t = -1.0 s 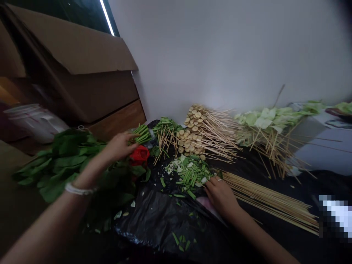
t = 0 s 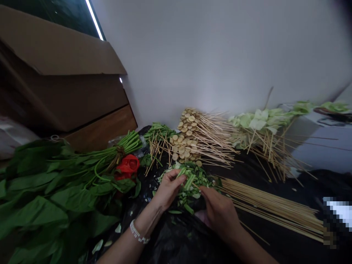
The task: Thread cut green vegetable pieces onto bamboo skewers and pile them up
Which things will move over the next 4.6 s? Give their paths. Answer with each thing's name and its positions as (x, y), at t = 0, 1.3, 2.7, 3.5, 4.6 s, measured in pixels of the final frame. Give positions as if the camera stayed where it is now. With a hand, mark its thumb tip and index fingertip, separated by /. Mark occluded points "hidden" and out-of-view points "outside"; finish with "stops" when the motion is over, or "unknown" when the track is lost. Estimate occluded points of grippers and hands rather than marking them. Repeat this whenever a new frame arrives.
bamboo skewer loaded with green stem pieces: (190, 180) (192, 181) (193, 174) (192, 176) (196, 173)
left hand: (186, 177)/(185, 177) (185, 175)/(187, 176) (179, 173)/(179, 172) (173, 178)/(175, 175) (179, 178)/(175, 166)
right hand: (207, 196)/(197, 190) (205, 193)/(197, 189) (208, 190)/(202, 183) (206, 192)/(199, 185) (209, 188)/(204, 183)

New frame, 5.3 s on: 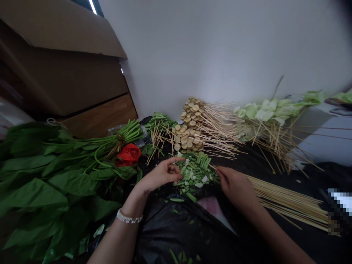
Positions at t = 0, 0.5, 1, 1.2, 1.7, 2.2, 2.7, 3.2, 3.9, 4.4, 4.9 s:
bamboo skewer loaded with green stem pieces: (204, 161) (195, 166) (192, 168) (192, 168) (190, 169) (191, 169) (196, 162) (196, 162) (191, 168) stops
left hand: (185, 177)/(186, 161) (179, 160)/(178, 157) (181, 160)/(181, 158) (180, 160)/(180, 158) (181, 163)/(180, 161) (185, 165)/(183, 164) (186, 180)/(186, 177) (185, 167)/(183, 164) (178, 160)/(177, 157) stops
right hand: (219, 172)/(214, 171) (212, 176)/(205, 176) (210, 179)/(202, 176) (209, 179)/(202, 177) (208, 181)/(200, 179) (208, 179)/(201, 178) (213, 176)/(205, 172) (212, 176)/(205, 172) (208, 180)/(201, 177) stops

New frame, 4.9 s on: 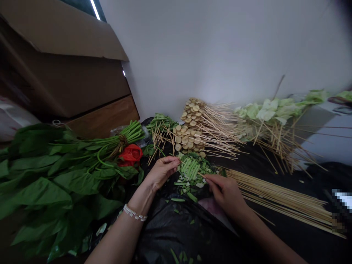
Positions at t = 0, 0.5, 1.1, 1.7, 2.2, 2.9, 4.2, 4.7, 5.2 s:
bamboo skewer loaded with green stem pieces: (191, 168) (193, 166) (197, 161) (192, 165) (190, 167) (191, 168) (202, 155) (191, 167) (172, 153)
left hand: (181, 162)/(179, 159) (185, 166)/(183, 163) (184, 185)/(183, 183) (175, 157)/(174, 154) (178, 159)/(177, 157) (178, 160)/(177, 157) (189, 171)/(189, 168) (189, 169)/(190, 167) (168, 152)/(166, 154)
right hand: (208, 181)/(201, 179) (211, 178)/(203, 176) (214, 175)/(207, 172) (211, 179)/(203, 175) (209, 181)/(201, 177) (208, 181)/(201, 177) (218, 172)/(211, 169) (210, 180)/(202, 176) (213, 177)/(205, 170)

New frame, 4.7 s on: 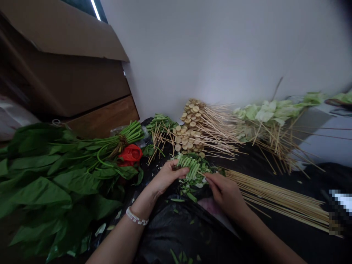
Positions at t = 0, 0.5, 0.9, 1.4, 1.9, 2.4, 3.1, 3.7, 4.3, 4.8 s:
bamboo skewer loaded with green stem pieces: (191, 166) (172, 153) (159, 150) (158, 96) (154, 121) (161, 121) hidden hidden hidden hidden
bare bamboo skewer: hidden hidden hidden hidden hidden hidden (259, 183) (260, 179) (258, 177) (275, 172)
left hand: (189, 169)/(189, 167) (169, 152)/(166, 154) (156, 147)/(159, 148) (169, 155)/(173, 151) (169, 155)/(174, 152) (180, 160)/(183, 157) (193, 174)/(196, 172) (195, 174)/(189, 176) (190, 169)/(193, 170) (194, 166)/(201, 169)
right hand: (209, 180)/(202, 176) (212, 177)/(205, 170) (211, 185)/(212, 192) (192, 153)/(192, 162) (168, 128)/(169, 135) (216, 154)/(214, 157) (231, 170)/(231, 173) (218, 173)/(212, 171) (213, 176)/(207, 172) (218, 172)/(214, 168)

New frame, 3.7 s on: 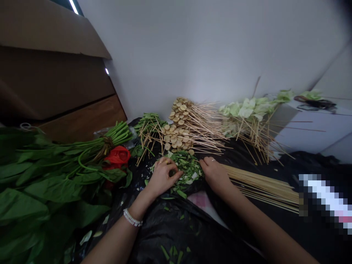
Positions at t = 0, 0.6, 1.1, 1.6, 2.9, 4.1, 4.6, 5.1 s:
bare bamboo skewer: (242, 171) (240, 169) (254, 163) (254, 167) (221, 177) (222, 182) stops
cut green stem piece: hidden hidden hidden (191, 151) (176, 161) (166, 164) (166, 163) (169, 166)
left hand: (183, 172)/(178, 175) (178, 167)/(181, 168) (183, 164)/(190, 166) (190, 153)/(192, 154) (179, 162)/(182, 158) (182, 164)/(183, 158) (182, 164)/(182, 160) (186, 168)/(186, 166)
right hand: (205, 169)/(200, 167) (202, 172)/(196, 169) (205, 168)/(202, 164) (208, 166)/(203, 161) (205, 172)/(195, 161) (204, 174)/(194, 165) (203, 174)/(193, 166) (202, 175)/(193, 169)

